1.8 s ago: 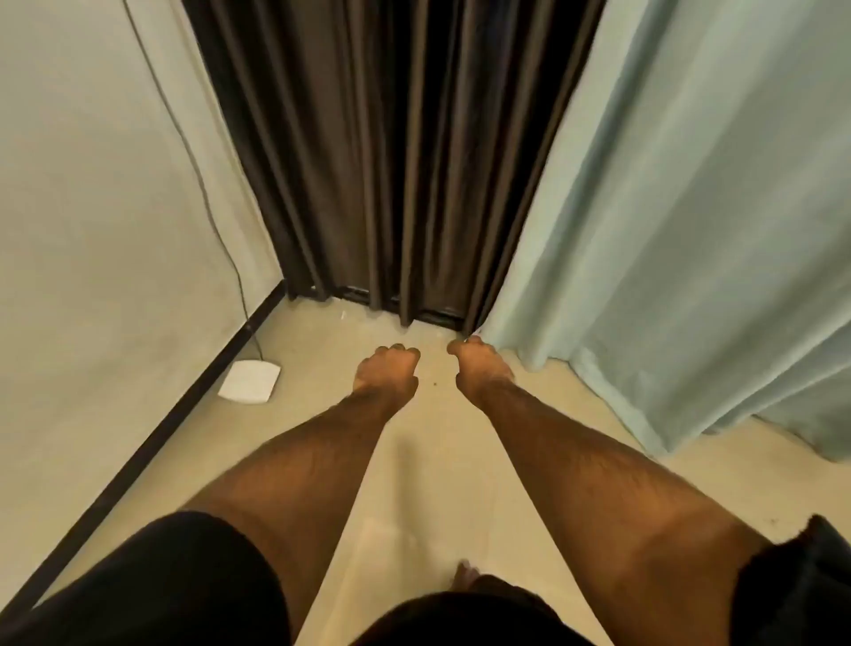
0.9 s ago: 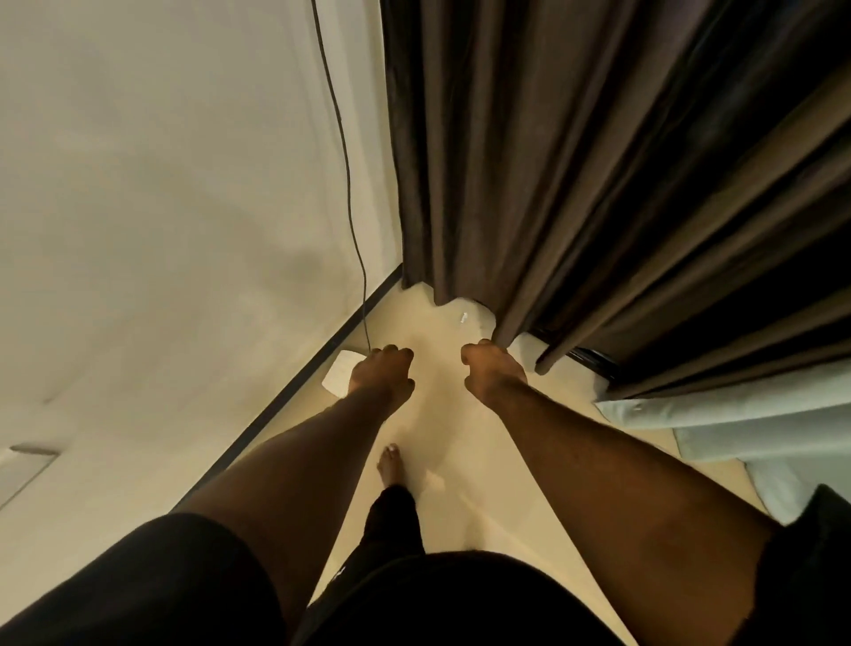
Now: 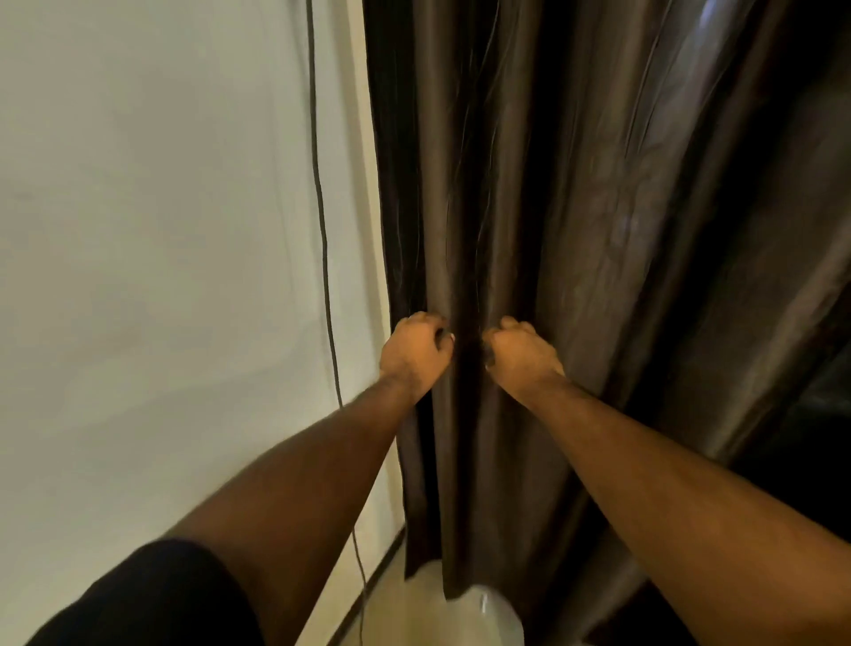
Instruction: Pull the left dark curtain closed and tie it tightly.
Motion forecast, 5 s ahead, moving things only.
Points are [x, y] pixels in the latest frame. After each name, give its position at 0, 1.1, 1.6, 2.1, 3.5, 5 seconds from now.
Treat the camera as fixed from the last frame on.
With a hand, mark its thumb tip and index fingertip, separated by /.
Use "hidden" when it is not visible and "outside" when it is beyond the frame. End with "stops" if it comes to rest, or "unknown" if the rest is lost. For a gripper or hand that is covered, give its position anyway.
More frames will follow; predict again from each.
dark brown curtain: [545, 266] [545, 266] outside outside outside outside
left hand: [451, 333]/[448, 331] outside outside outside outside unknown
right hand: [495, 357]/[488, 339] outside outside outside unknown

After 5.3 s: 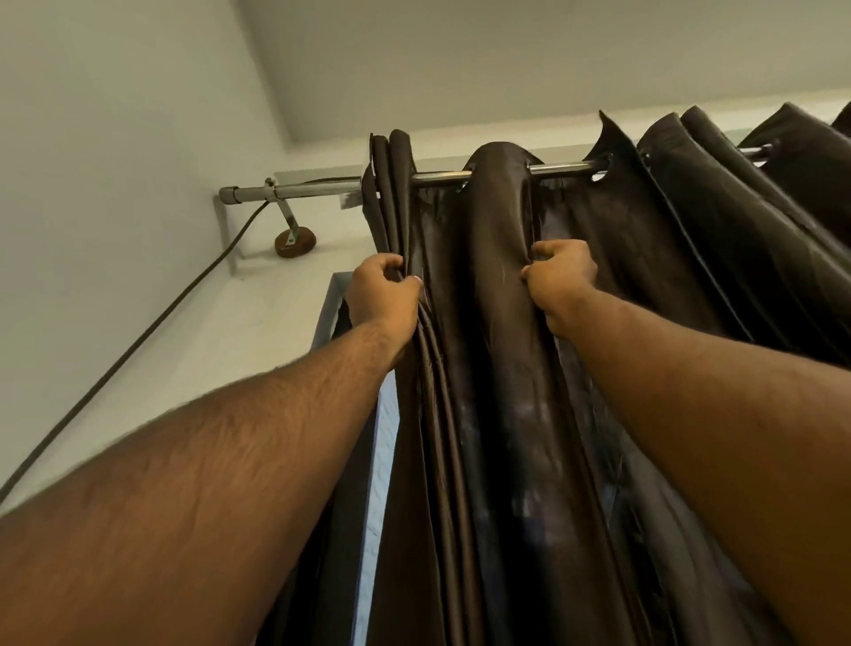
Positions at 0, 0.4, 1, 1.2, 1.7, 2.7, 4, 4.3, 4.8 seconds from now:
dark brown curtain: [505, 413] [381, 410] [456, 385] [463, 372] [387, 385] [367, 352] [474, 402] [493, 472] [479, 504]
left hand: [412, 273]/[398, 254] [338, 265]/[323, 229] [403, 257]/[374, 223] [411, 252]/[376, 226] [358, 243]/[358, 242] [339, 232]/[337, 217] [454, 314]/[455, 297] [474, 377]/[472, 351] [451, 431]/[485, 430]
right hand: [532, 275]/[539, 247] [354, 235]/[343, 225] [474, 228]/[476, 216] [487, 247]/[505, 222] [359, 208]/[351, 206] [378, 228]/[384, 199] [458, 323]/[447, 311] [476, 398]/[457, 380] [493, 463]/[473, 450]

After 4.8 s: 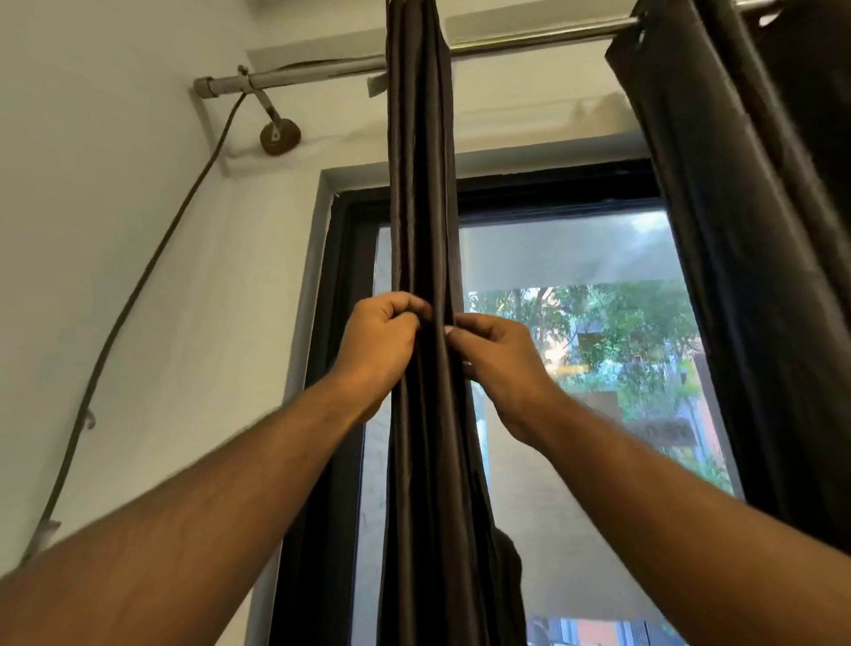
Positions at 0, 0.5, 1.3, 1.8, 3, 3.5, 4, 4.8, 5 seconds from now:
dark brown curtain: [432, 360] [413, 443] [384, 459] [387, 474] [372, 462] [374, 456] [411, 422] [387, 409] [398, 425]
left hand: [413, 311]/[437, 308] [387, 330]/[377, 346] [357, 350]/[361, 378] [373, 410]/[364, 388] [362, 427]/[322, 358] [359, 427]/[366, 405] [324, 425]/[280, 354] [392, 514]/[406, 488] [356, 504]/[393, 491]
right hand: [442, 332]/[429, 324] [467, 378]/[461, 376] [400, 421]/[405, 431] [408, 437]/[413, 439] [421, 440]/[402, 420] [352, 423]/[370, 399] [519, 424]/[532, 395] [359, 428]/[378, 451] [397, 427]/[403, 436]

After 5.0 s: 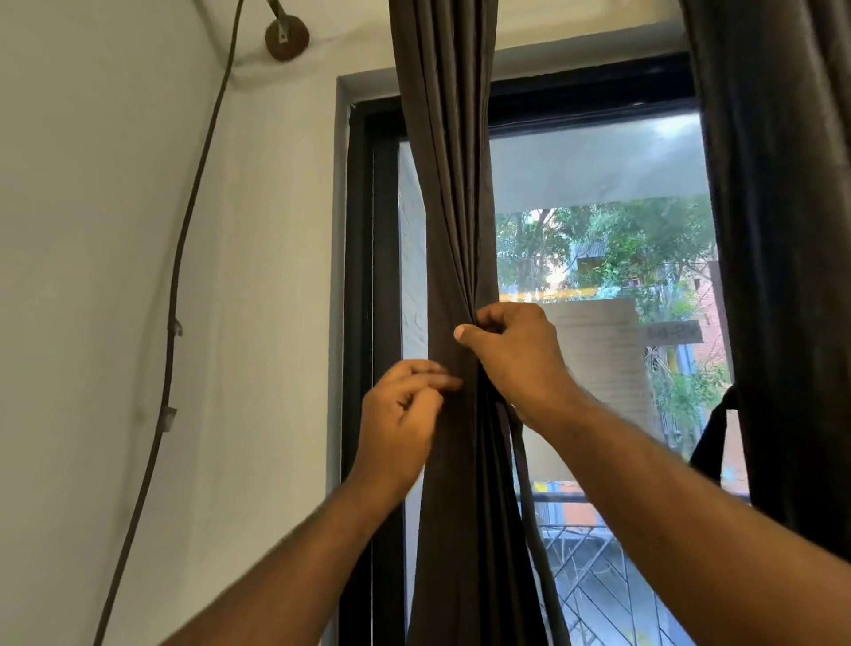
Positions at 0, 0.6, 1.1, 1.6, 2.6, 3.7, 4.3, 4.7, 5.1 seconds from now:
dark brown curtain: [459, 320] [457, 323] [456, 377] [458, 372] [458, 358] [452, 357] [440, 397] [428, 409] [436, 407]
dark fabric curtain tie strap: [532, 519] [532, 519] [532, 519] [532, 519] [479, 519] [442, 518] [362, 421] [407, 384] [433, 378]
left hand: [431, 383]/[461, 371] [443, 346]/[447, 337] [451, 386]/[456, 376] [448, 368]/[441, 383] [423, 343]/[483, 376] [444, 417]/[443, 378] [403, 368]/[459, 395] [414, 377]/[460, 420] [435, 429]/[439, 466]
right hand: [459, 321]/[462, 329] [451, 426]/[441, 359] [479, 406]/[471, 383] [460, 399]/[448, 377] [461, 412]/[462, 419] [438, 393]/[427, 389] [442, 383]/[464, 364] [446, 384]/[442, 379] [442, 402]/[443, 401]

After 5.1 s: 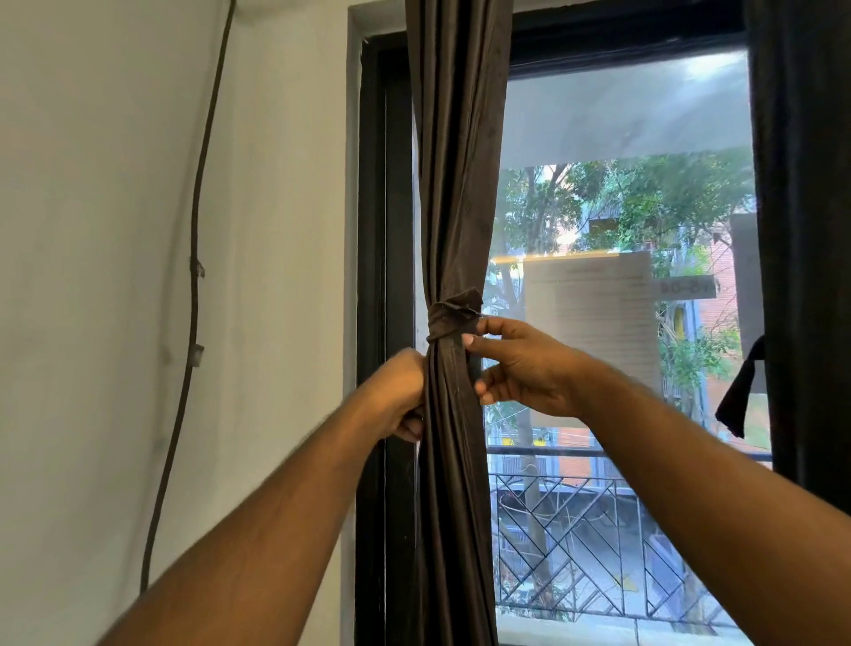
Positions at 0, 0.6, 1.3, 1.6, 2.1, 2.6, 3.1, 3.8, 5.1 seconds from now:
dark brown curtain: [452, 346] [459, 351] [445, 344] [443, 345] [448, 337] [445, 341] [441, 342] [444, 327] [439, 332]
dark fabric curtain tie strap: [449, 320] [463, 326] [417, 317] [407, 309] [423, 304] [408, 310] [397, 314] [415, 313] [415, 333]
left hand: [450, 367]/[455, 400] [440, 365]/[445, 324] [406, 335]/[408, 304] [405, 331]/[432, 339] [404, 335]/[399, 299] [406, 324]/[400, 303] [404, 323]/[378, 312] [441, 335]/[422, 311] [448, 345]/[400, 320]
right hand: [458, 341]/[459, 342] [472, 369]/[465, 364] [511, 319]/[495, 309] [506, 315]/[519, 339] [466, 300]/[465, 292] [413, 280]/[381, 292] [405, 292]/[410, 304] [438, 309]/[436, 321] [438, 300]/[397, 289]

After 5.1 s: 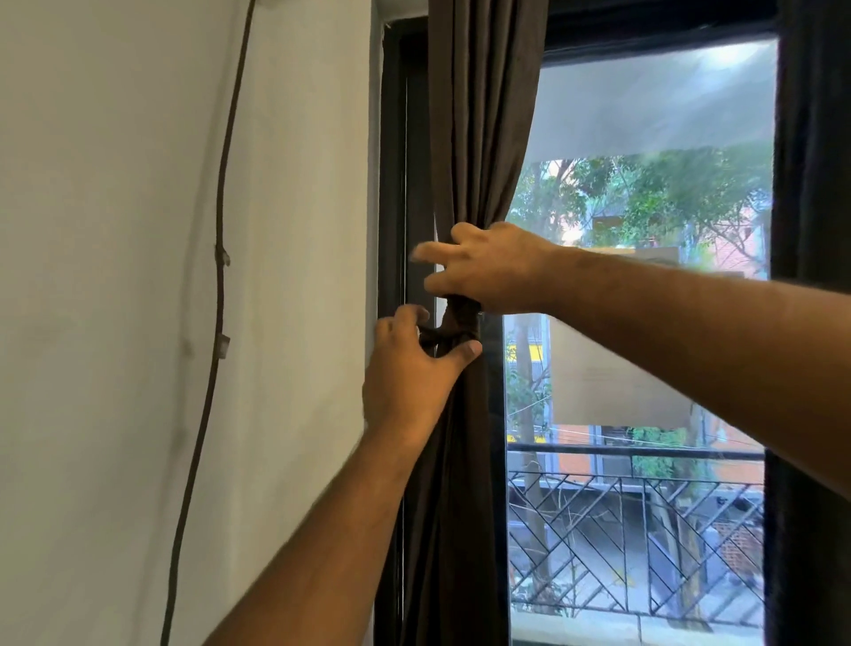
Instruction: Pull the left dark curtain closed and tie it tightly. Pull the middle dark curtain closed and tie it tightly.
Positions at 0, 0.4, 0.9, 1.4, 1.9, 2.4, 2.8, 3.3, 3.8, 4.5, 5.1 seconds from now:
dark brown curtain: [465, 326] [473, 315] [558, 22] stops
dark brown curtain: [814, 240] [814, 240] [814, 240] [814, 240] outside outside outside outside outside outside outside
dark fabric curtain tie strap: [455, 326] [459, 320] [507, 329] [574, 340] hidden hidden hidden hidden hidden hidden hidden
left hand: [484, 340]/[432, 313] [463, 352]/[450, 351] [583, 279]/[530, 181] outside outside outside outside outside outside outside outside
right hand: [472, 293]/[429, 281] [485, 282]/[463, 279] [646, 203]/[584, 180] outside outside outside outside outside outside outside outside

